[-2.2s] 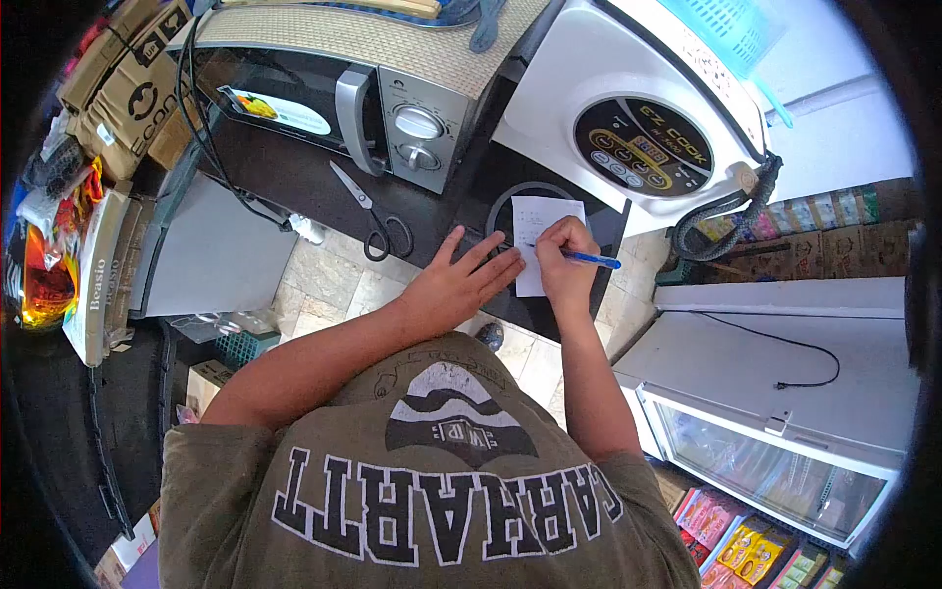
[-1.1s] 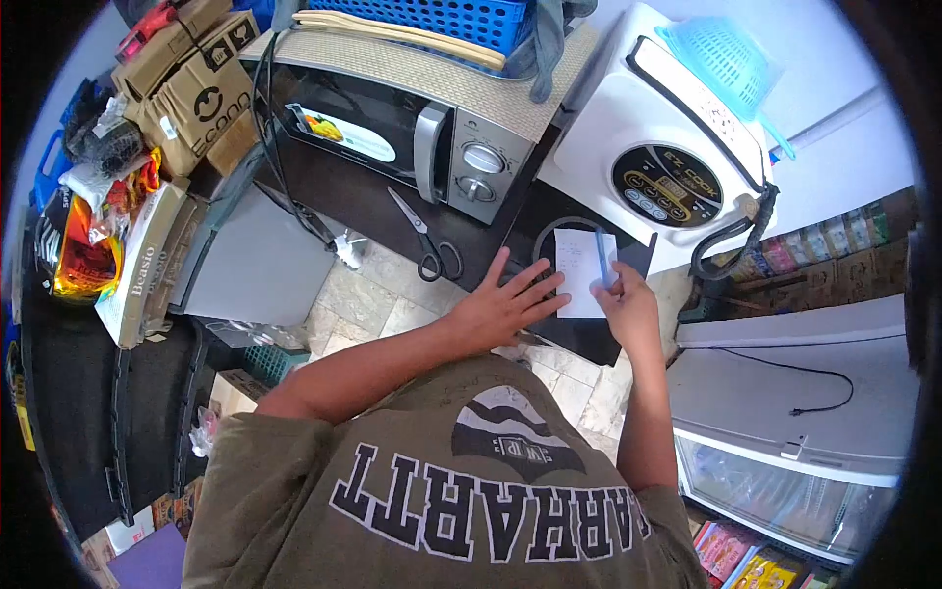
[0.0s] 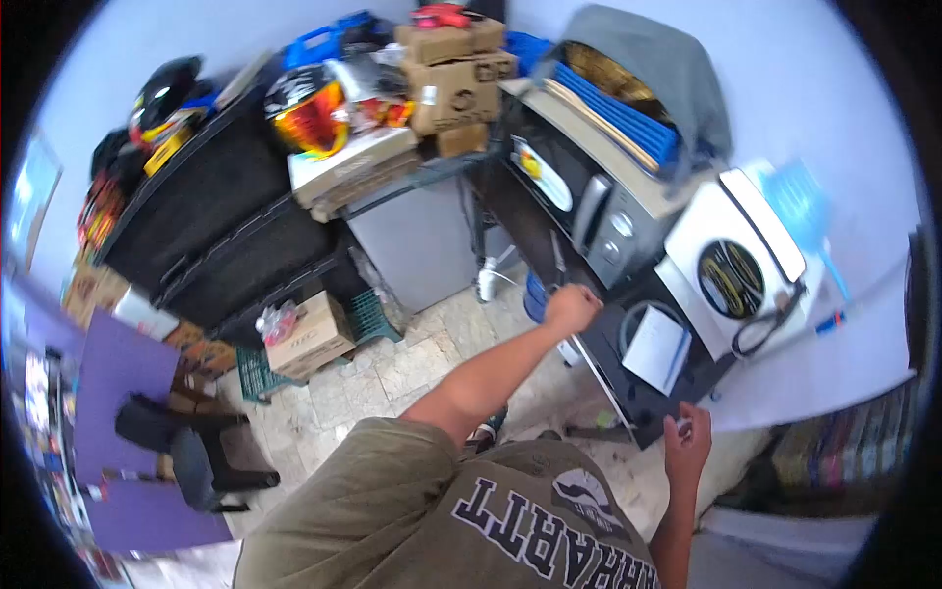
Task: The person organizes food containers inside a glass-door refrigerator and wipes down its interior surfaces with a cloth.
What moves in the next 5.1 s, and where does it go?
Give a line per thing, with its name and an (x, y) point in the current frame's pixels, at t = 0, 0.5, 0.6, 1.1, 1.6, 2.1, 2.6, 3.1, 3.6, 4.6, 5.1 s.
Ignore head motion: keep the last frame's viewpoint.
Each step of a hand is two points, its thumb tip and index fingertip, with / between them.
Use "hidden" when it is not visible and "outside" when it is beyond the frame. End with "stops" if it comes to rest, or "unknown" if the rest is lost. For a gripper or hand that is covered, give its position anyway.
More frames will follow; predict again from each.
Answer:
left hand: (598, 305)/(590, 306) (395, 373)/(393, 374) (358, 377)/(356, 378) (284, 312)/(286, 311) (284, 137)/(285, 134) (357, 40)/(359, 36) (343, 39)/(347, 36) (242, 172)/(244, 167) (253, 289)/(256, 287) (260, 416)/(266, 413) (254, 427)/(260, 421)
right hand: (666, 422)/(680, 408) (606, 404)/(614, 386) (579, 396)/(587, 375) (384, 318)/(387, 300) (355, 261)/(363, 248) (394, 172)/(396, 163) (407, 175)/(414, 165) (317, 223)/(325, 207) (264, 288)/(269, 268) (279, 444)/(284, 423) (270, 451)/(277, 430)

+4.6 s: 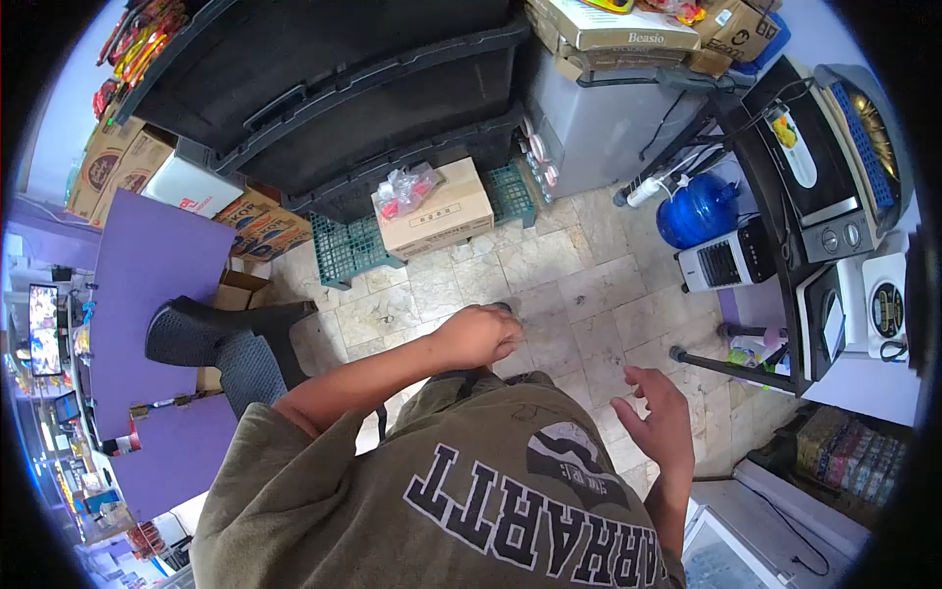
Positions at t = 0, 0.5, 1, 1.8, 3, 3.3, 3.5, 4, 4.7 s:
left hand: (513, 348)/(515, 340) (484, 362)/(489, 350) (511, 369)/(518, 355) (600, 349)/(612, 345) (618, 490)/(626, 484) (650, 557)/(656, 553) (638, 579)/(641, 577) outside/(640, 586) (651, 435)/(652, 414)
right hand: (618, 402)/(631, 371) (608, 416)/(622, 383) (639, 450)/(660, 424) (557, 554)/(573, 559) outside outside outside outside outside

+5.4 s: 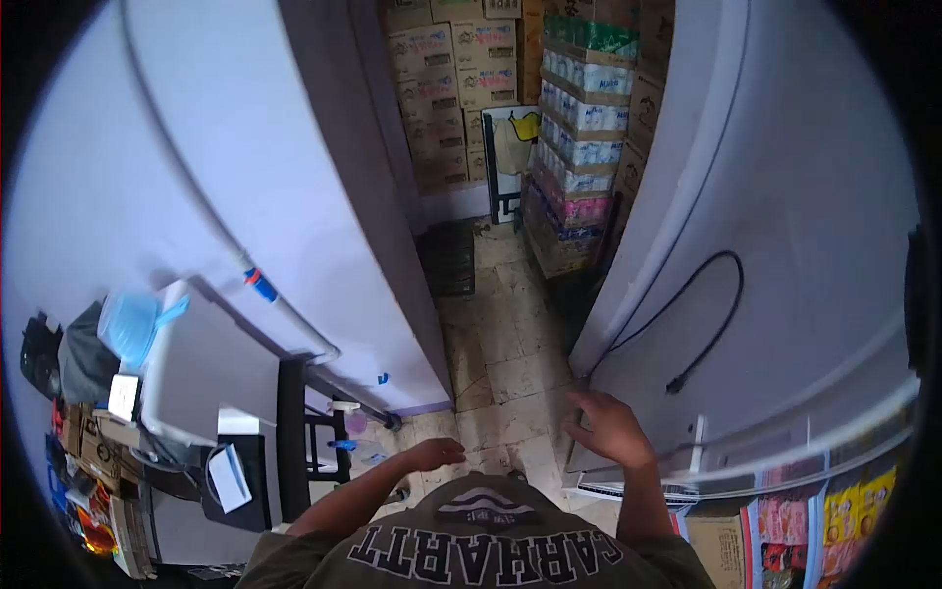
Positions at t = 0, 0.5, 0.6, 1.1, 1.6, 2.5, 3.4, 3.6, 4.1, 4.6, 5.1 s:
yellow cloth with black trim: (525, 127) (525, 127) (525, 127) (525, 127) (525, 127) (534, 71) (546, 136) (547, 164) (560, 309) (438, 539) outside
left hand: (462, 460)/(461, 451) (493, 306)/(491, 304) (497, 277)/(495, 275) (516, 177)/(519, 181) (510, 128)/(509, 133) (536, 67)/(537, 66) (543, 116)/(548, 126) (546, 143)/(541, 160) (570, 314)/(553, 330) outside outside
right hand: (568, 424)/(575, 391) (578, 282)/(588, 269) (572, 248)/(581, 236) (551, 136)/(551, 136) (518, 106)/(520, 111) (520, 101)/(526, 102) (532, 137)/(555, 141) (538, 160)/(573, 160) (533, 280)/(533, 301) (443, 536)/(436, 555) outside

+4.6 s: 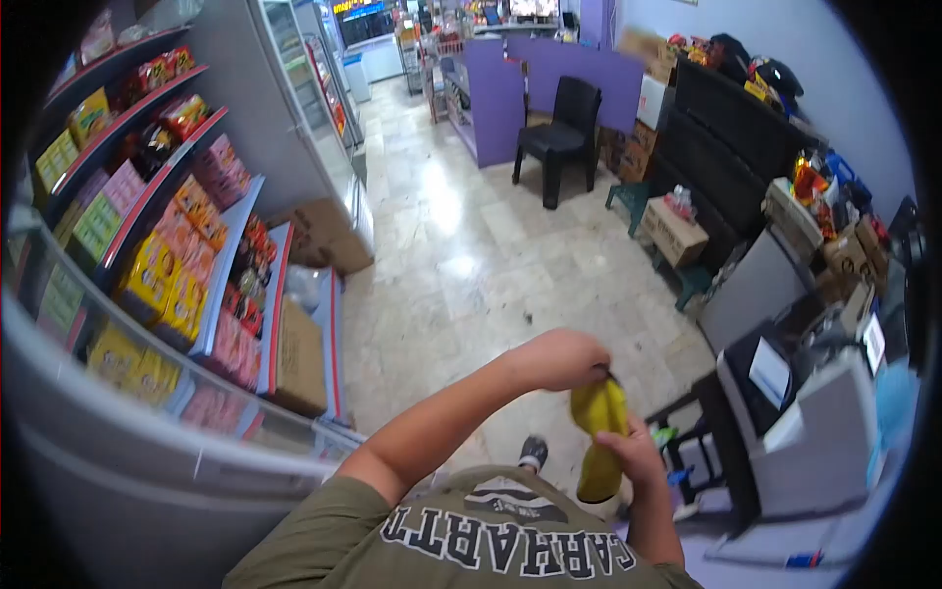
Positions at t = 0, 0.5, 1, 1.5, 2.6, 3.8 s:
yellow cloth with black trim: (599, 430) (509, 227) (454, 114) (398, 92) (288, 84) (285, 26)
left hand: (599, 376)/(594, 373) (481, 201)/(479, 203) (438, 106)/(439, 106) (400, 95)/(398, 97) (296, 110)/(294, 119) (296, 111)/(297, 118)
right hand: (598, 437)/(597, 412) (529, 224)/(533, 226) (478, 97)/(468, 105) (391, 88)/(388, 82) (296, 87)/(289, 82) (285, 30)/(283, 27)

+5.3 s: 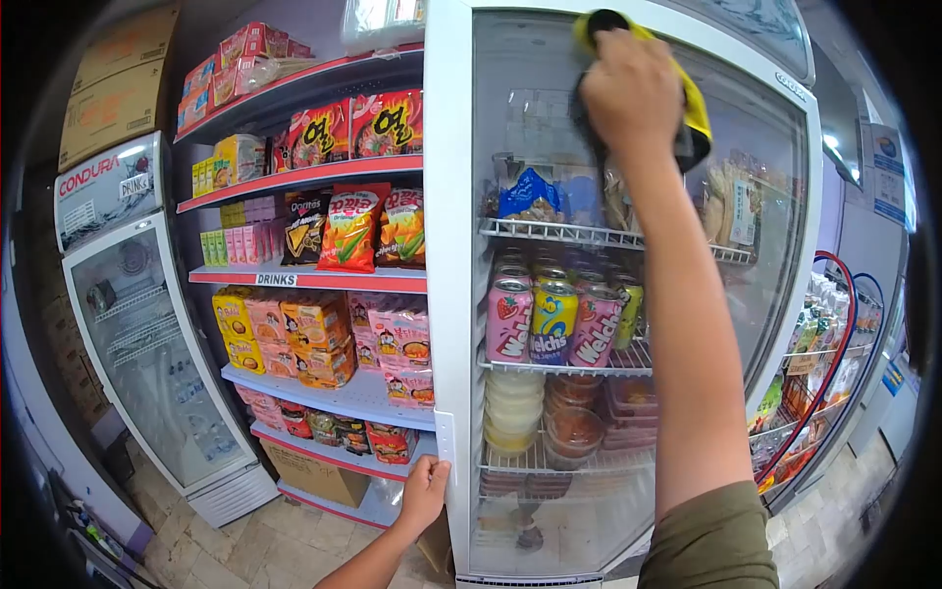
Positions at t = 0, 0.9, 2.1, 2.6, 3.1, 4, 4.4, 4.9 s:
yellow cloth with black trim: (648, 85) (687, 125) (774, 286) (683, 462) (678, 516) (664, 585) outside outside
white-framed glass refrigerator door: (611, 331) (611, 331) (611, 331) (611, 331) (611, 331) (592, 374) (582, 416) (789, 529)
left hand: (445, 463)/(440, 469) (447, 465)/(437, 469) (430, 465)/(430, 470) (435, 460)/(432, 460) (432, 463)/(432, 467) (445, 465)/(440, 467) (451, 523)/(441, 518) outside
right hand: (608, 59)/(601, 39) (657, 87)/(647, 70) (775, 283)/(787, 264) (667, 464)/(677, 456) (641, 228)/(650, 199) (674, 557)/(677, 552) outside outside

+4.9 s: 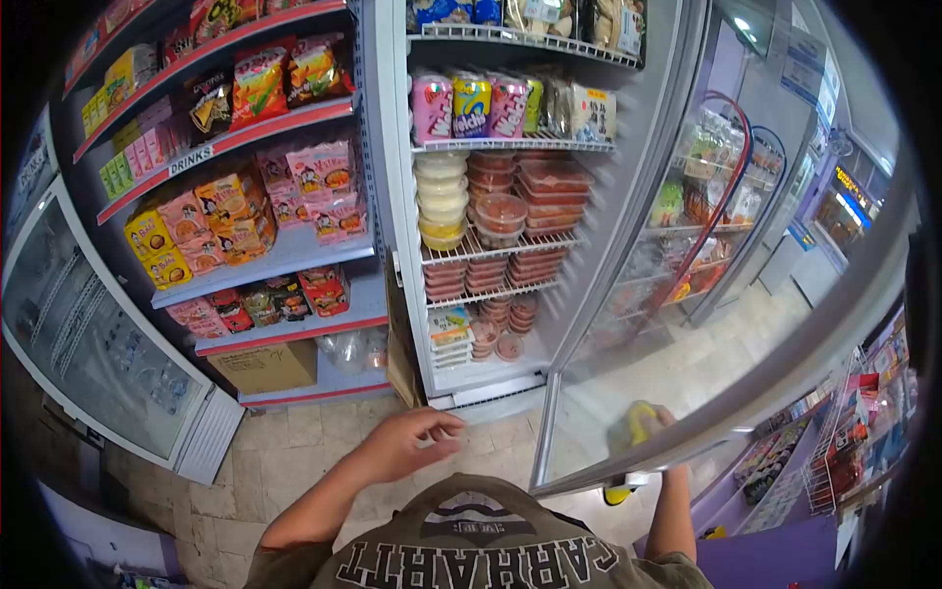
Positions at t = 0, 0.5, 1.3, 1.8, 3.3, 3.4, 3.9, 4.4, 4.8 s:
yellow cloth with black trim: (630, 449) (699, 445) (676, 453) (600, 414) (345, 401) (347, 403) (352, 388) (360, 377) (367, 383)
white-framed glass refrigerator door: (721, 280) (727, 301) (696, 293) stops
left hand: (455, 448)/(458, 427) (499, 435)/(506, 422) (611, 415)/(609, 406) (601, 407)/(588, 390) (322, 381)/(329, 387) (323, 381)/(331, 386) (331, 370)/(336, 373) (339, 360)/(338, 364) (343, 360)/(342, 365)
right hand: (643, 415)/(642, 411) (727, 430)/(721, 427) (696, 433)/(694, 437) (614, 420)/(614, 423) (494, 257)/(484, 260) (495, 261)/(487, 261) (499, 266)/(500, 267) (496, 267)/(497, 268) (486, 266)/(485, 265)

